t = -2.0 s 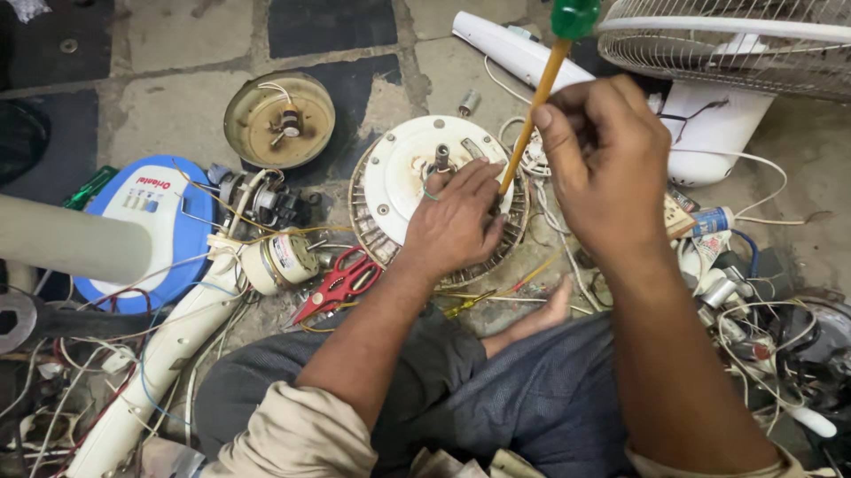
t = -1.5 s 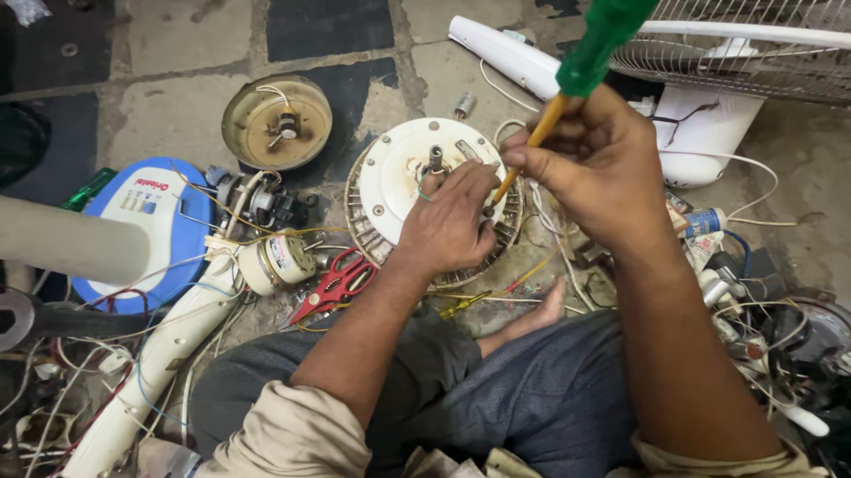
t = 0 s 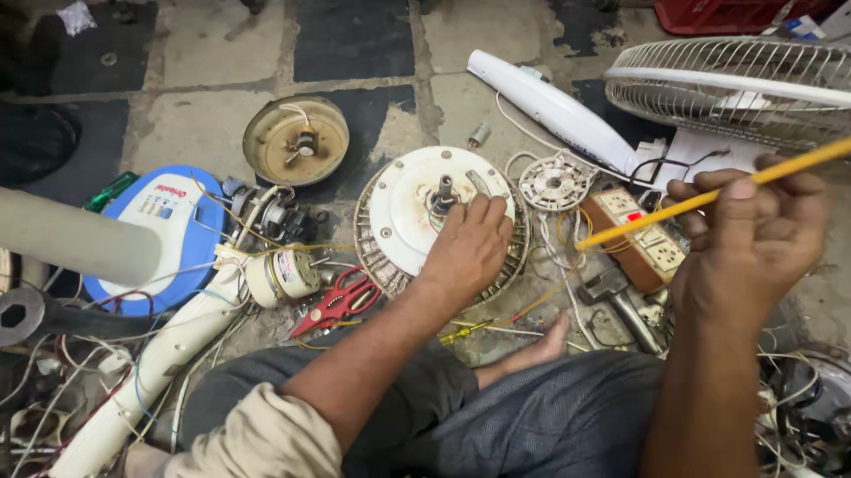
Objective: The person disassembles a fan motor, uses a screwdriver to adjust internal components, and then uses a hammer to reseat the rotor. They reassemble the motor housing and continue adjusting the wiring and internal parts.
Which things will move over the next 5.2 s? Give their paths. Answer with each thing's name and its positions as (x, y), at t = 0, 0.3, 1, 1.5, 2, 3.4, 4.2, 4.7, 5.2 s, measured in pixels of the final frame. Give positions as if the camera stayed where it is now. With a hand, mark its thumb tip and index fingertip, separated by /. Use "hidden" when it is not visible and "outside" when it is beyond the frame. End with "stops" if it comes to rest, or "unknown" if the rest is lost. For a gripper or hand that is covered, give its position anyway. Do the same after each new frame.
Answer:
yellow screwdriver with green handle: (745, 183) (743, 196) (708, 210) (668, 206) (653, 224) (690, 294) (702, 159) (577, 128) (581, 130)
small metal screw: hidden hidden hidden (263, 170) (277, 139) hidden hidden hidden hidden
left hand: (494, 243)/(495, 228) (500, 245)/(499, 235) (494, 256)/(512, 231) (258, 179)/(252, 169) (268, 148)/(271, 145) (411, 263)/(398, 238) (385, 157)/(389, 139) (518, 210)/(522, 194) (517, 215)/(518, 200)
right hand: (739, 174)/(766, 167) (737, 197)/(760, 191) (693, 206)/(709, 202) (647, 207)/(669, 195) (700, 215)/(691, 214) outside/(842, 221) outside/(815, 77) outside/(658, 7) outside/(647, 11)

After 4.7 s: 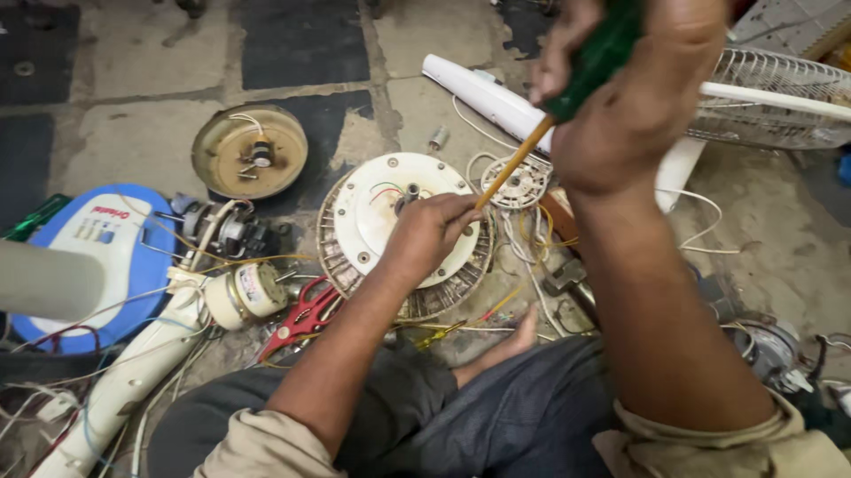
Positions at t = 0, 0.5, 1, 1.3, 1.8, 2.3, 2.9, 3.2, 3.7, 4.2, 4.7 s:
yellow screwdriver with green handle: (535, 137) (538, 139) (539, 141) (537, 134) (544, 143) (555, 151) (534, 163) (547, 156) (517, 138) (544, 155) (541, 146)
left hand: (480, 215)/(482, 199) (479, 220)/(479, 205) (475, 219)/(476, 203) (474, 218)/(475, 202) (482, 220)/(482, 208) (484, 226)/(482, 215) (476, 239)/(475, 223) (475, 237)/(475, 221) (473, 240)/(476, 221) (467, 240)/(482, 213) (465, 244)/(480, 204)
right hand: (687, 12)/(597, 25) (706, 8)/(588, 29) outside (717, 0)/outside (742, 9)/(614, 23) outside/(654, 73) (724, 11)/(622, 66) (709, 50)/(622, 88) (671, 52)/(602, 78) (653, 39)/(595, 56) (648, 29)/(601, 34)

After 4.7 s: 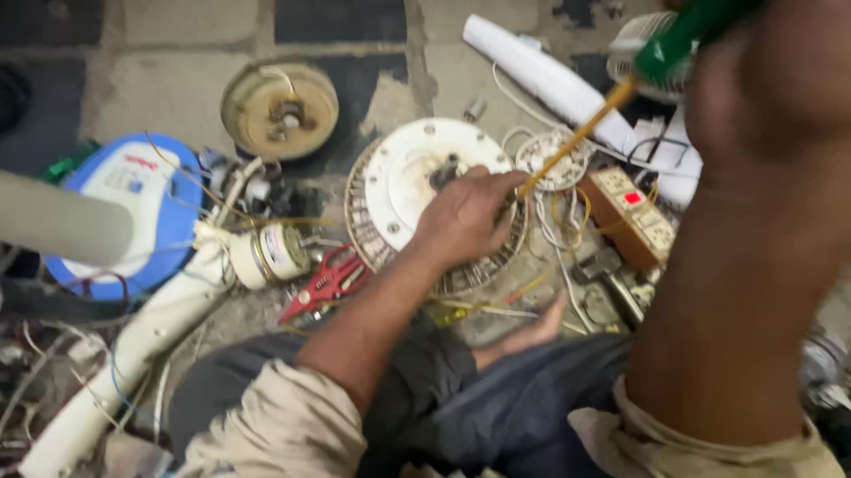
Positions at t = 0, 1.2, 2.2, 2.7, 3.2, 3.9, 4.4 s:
yellow screwdriver with green handle: (609, 106) (626, 89) (629, 83) (648, 69) (594, 198) (554, 229) (549, 247)
left hand: (503, 215)/(523, 174) (492, 199)/(521, 143) (495, 195)/(518, 136) (503, 207)/(529, 149) (498, 206)/(504, 191) (464, 182)/(464, 151) (260, 113)/(247, 93)
right hand: outside (584, 111)/(601, 81) (581, 122)/(588, 86) (599, 119)/(603, 86) (580, 212)/(580, 191) (554, 243)/(553, 228) (474, 325)/(472, 312)

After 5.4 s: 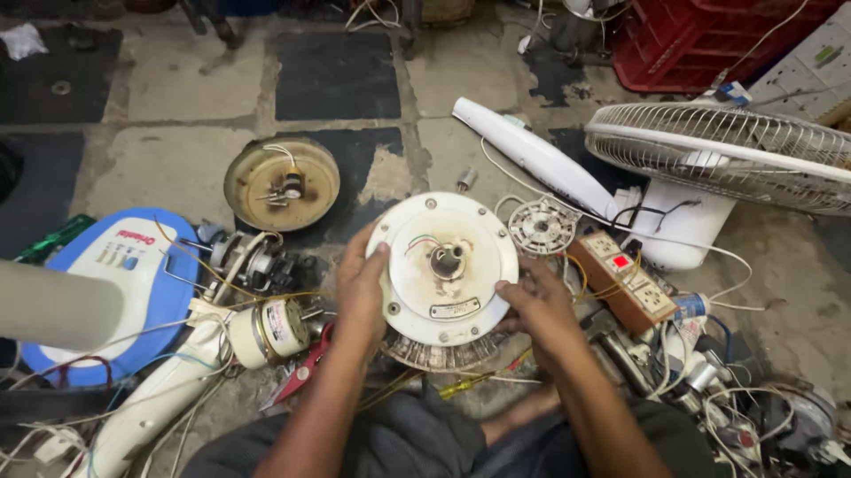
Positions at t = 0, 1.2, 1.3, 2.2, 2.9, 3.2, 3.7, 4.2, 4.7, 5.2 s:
white round fan motor: (443, 270) (465, 289) (462, 288) (449, 287) (448, 315) (460, 312) (515, 288) (557, 294) (561, 294) (557, 301)
left hand: (388, 240)/(386, 214) (453, 328)/(425, 293) (452, 330)/(426, 294) (440, 336)/(389, 275) (420, 354)/(410, 264) (441, 282)/(437, 243) (532, 252)/(542, 216) (584, 281)/(573, 251) (581, 288)/(574, 257) (587, 293)/(582, 262)
right hand: (500, 280)/(506, 254) (458, 279)/(440, 229) (454, 276)/(438, 234) (453, 301)/(431, 230) (481, 266)/(474, 238) (503, 260)/(489, 232) (555, 247)/(539, 237) (562, 309)/(514, 282) (583, 316)/(529, 279) (583, 312)/(529, 279)

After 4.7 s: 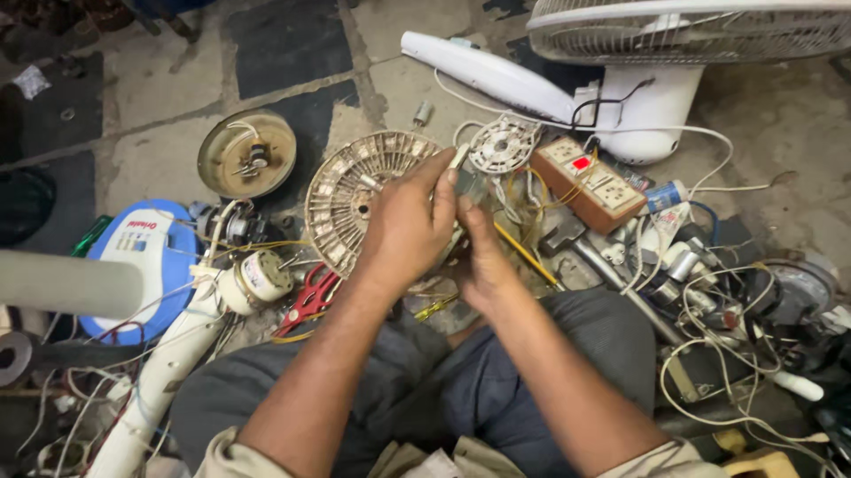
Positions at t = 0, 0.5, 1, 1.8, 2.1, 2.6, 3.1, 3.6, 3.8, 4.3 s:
white round fan motor: (459, 199) (457, 206) (458, 203) (483, 220) (479, 214) (431, 250) (378, 249) (331, 216) (340, 214) (338, 212)
left hand: (448, 183)/(448, 157) (453, 186)/(454, 160) (450, 185)/(453, 160) (481, 199)/(482, 168) (479, 203)/(481, 171) (355, 267)/(399, 248) (318, 226)/(338, 211) (323, 189)/(312, 151) (331, 178)/(309, 146) (319, 176)/(298, 145)
right hand: (476, 215)/(453, 196) (481, 212)/(454, 197) (477, 208)/(456, 197) (501, 215)/(478, 206) (500, 219)/(477, 205) (495, 229)/(445, 208) (444, 206)/(406, 210) (580, 254)/(588, 235) (595, 289)/(605, 249) (588, 282)/(600, 253)

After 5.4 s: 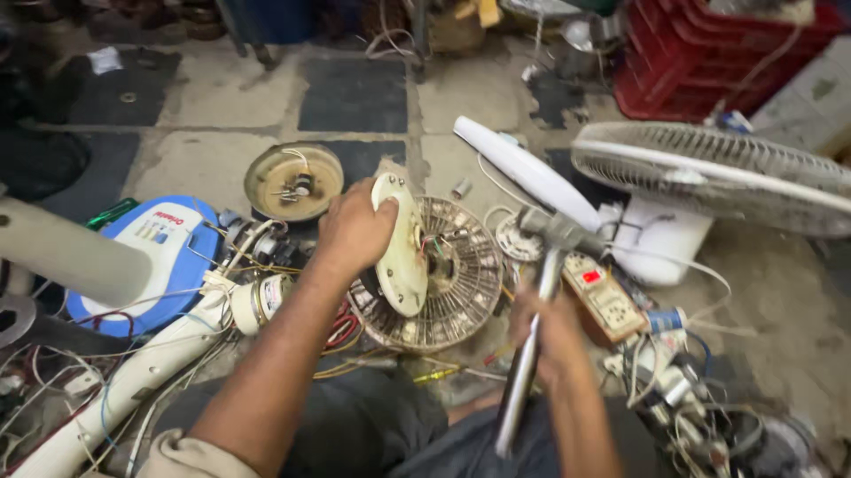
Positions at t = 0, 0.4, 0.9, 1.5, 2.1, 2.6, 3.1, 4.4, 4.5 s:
white round fan motor: (399, 244) (398, 248) (414, 241) (408, 239) (408, 239) (386, 239) (344, 256) (360, 237) (364, 236)
steel hammer: (545, 292) (535, 292) (551, 289) (576, 292) (582, 294) (561, 298) (557, 306) (506, 357) (505, 362)
left hand: (392, 203)/(376, 181) (389, 203)/(378, 188) (410, 196)/(402, 177) (408, 195)/(398, 178) (406, 192)/(400, 176) (372, 200)/(369, 185) (289, 232)/(305, 212) (306, 219)/(327, 218) (307, 219)/(325, 214)
right hand: (523, 283)/(532, 294) (508, 299)/(521, 296) (521, 297)/(529, 291) (541, 292)/(550, 292) (550, 291)/(559, 295) (529, 297)/(539, 294) (533, 311)/(538, 306) (494, 329)/(495, 335) (489, 334)/(488, 345)

